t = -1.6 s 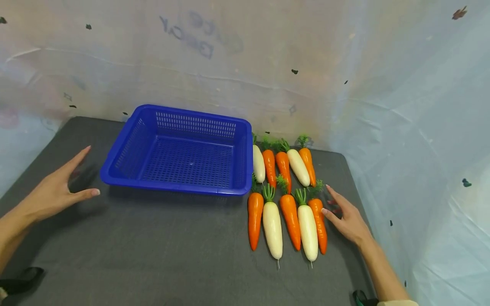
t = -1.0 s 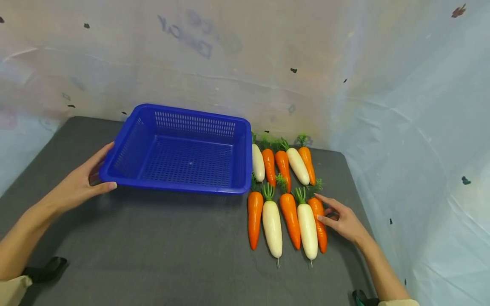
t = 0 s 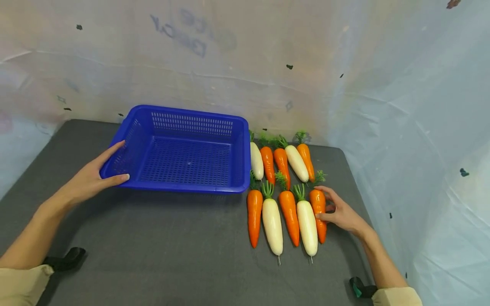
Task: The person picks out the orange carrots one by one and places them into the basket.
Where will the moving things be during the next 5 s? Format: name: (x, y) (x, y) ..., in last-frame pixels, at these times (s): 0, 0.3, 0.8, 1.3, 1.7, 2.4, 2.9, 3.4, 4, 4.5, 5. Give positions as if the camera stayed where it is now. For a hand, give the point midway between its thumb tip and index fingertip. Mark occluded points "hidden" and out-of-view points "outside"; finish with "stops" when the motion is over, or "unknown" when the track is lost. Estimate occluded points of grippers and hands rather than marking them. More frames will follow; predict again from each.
orange carrot: (319, 213) (322, 207) (317, 192) (301, 174) (288, 165) (265, 153) (242, 146) (220, 146) (193, 147) (176, 152) (162, 155)
right hand: (313, 202) (316, 196) (312, 179) (298, 161) (285, 152) (260, 139) (236, 132) (213, 133) (184, 136) (166, 141) (153, 144)

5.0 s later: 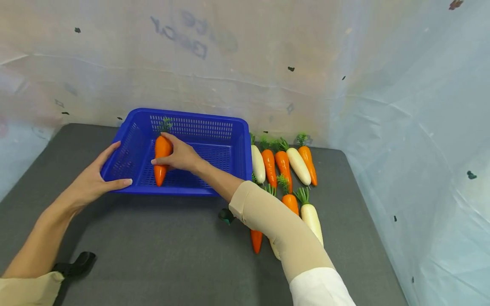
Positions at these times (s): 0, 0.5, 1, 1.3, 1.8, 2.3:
orange carrot: (162, 158) (153, 161) (150, 164) stops
right hand: (152, 147) (144, 152) (143, 156) (143, 154) (152, 141) (178, 131)

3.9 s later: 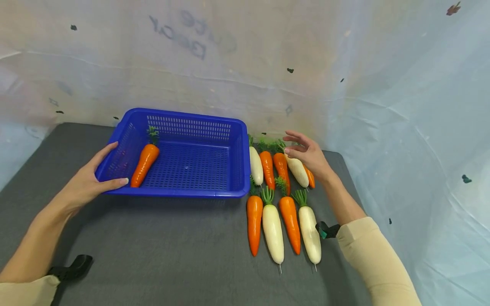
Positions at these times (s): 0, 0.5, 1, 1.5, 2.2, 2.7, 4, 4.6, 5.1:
light orange carrot: (309, 173) (309, 173) (309, 173) (306, 165) (308, 163) (309, 161) (266, 157) (243, 153) (220, 149)
right hand: (283, 141) (299, 150) (305, 156) (302, 157) (304, 156) (307, 151) (263, 143) (237, 138) (212, 137)

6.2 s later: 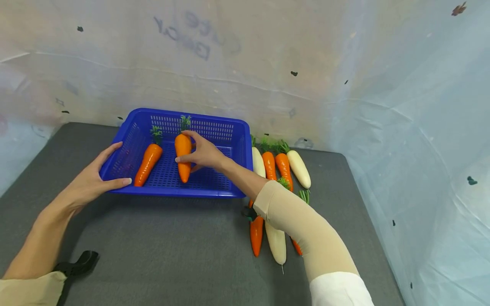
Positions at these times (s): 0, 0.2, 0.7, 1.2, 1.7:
light orange carrot: (183, 156) (177, 158) (171, 162) (167, 164) (165, 164)
right hand: (175, 146) (169, 149) (162, 154) stops

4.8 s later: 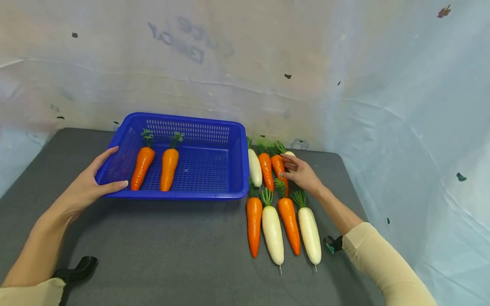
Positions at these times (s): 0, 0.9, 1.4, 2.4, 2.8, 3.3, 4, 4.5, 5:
orange carrot: (279, 170) (277, 171) (281, 163) (261, 152) (247, 148) (226, 149) (205, 157) (194, 160) (186, 166)
right hand: (278, 164) (271, 164) (277, 151) (257, 139) (243, 135) (220, 138) (198, 147) (186, 151) (179, 159)

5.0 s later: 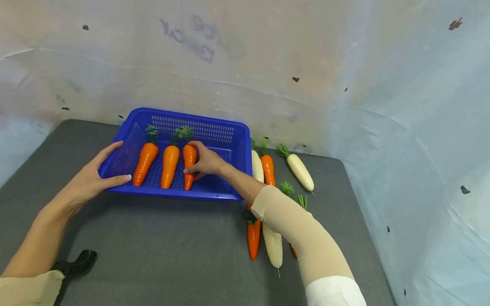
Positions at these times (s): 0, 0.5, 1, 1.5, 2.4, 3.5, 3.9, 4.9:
right hand: (182, 157) (182, 160) (186, 154) (197, 146) (240, 157) (289, 192) (292, 202) (290, 213)

